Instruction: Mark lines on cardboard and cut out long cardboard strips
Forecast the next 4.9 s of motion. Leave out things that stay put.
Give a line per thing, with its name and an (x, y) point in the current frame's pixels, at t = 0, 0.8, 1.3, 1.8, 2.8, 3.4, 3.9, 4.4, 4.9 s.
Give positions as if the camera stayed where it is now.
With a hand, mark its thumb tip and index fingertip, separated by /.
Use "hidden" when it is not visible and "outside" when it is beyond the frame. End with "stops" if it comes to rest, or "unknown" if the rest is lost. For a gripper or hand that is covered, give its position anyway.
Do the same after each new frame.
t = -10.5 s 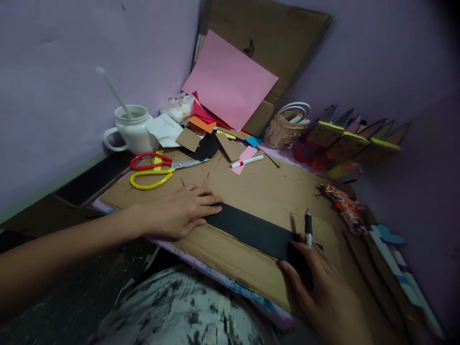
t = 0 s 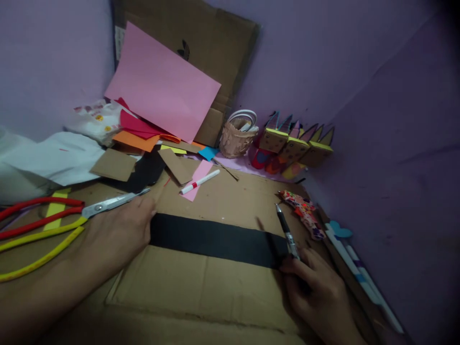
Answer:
black and silver pen: (291, 242) (292, 243) (290, 261) (294, 257) (243, 212) (228, 214) (227, 220) (222, 229) (219, 229)
left hand: (149, 209)/(146, 217) (149, 210)/(148, 215) (150, 209)/(147, 218) (149, 208)/(144, 218) (150, 211)/(149, 216) (150, 211)/(146, 218) (150, 211)/(147, 218) (152, 212)/(151, 216) (141, 204)/(139, 211)
right hand: (291, 267)/(282, 274) (287, 270)/(281, 272) (289, 297)/(276, 276) (291, 289)/(277, 273) (239, 236)/(235, 229) (225, 243)/(216, 224) (226, 247)/(217, 231) (224, 249)/(215, 240) (223, 249)/(213, 241)

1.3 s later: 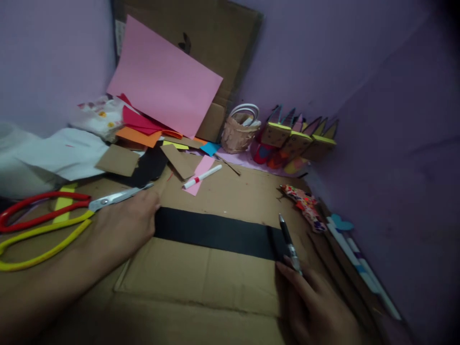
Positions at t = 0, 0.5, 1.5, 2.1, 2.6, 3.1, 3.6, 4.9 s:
long black paper strip: (219, 233) (220, 233) (222, 232) (219, 233) (220, 234) (218, 236) (213, 235) (234, 236)
black and silver pen: (293, 253) (297, 249) (246, 206) (231, 208) (231, 214) (225, 222) (222, 222) (306, 224)
left hand: (155, 203)/(153, 211) (154, 202)/(150, 212) (155, 205)/(155, 210) (155, 205)/(151, 212) (156, 205)/(152, 211) (157, 205)/(156, 209) (146, 198)/(145, 205) (173, 243)/(197, 227)
right hand: (292, 287)/(279, 267) (293, 279)/(280, 264) (242, 228)/(238, 222) (229, 235)/(219, 217) (230, 239)/(220, 224) (227, 241)/(218, 232) (227, 241)/(216, 233) (304, 240)/(295, 216)

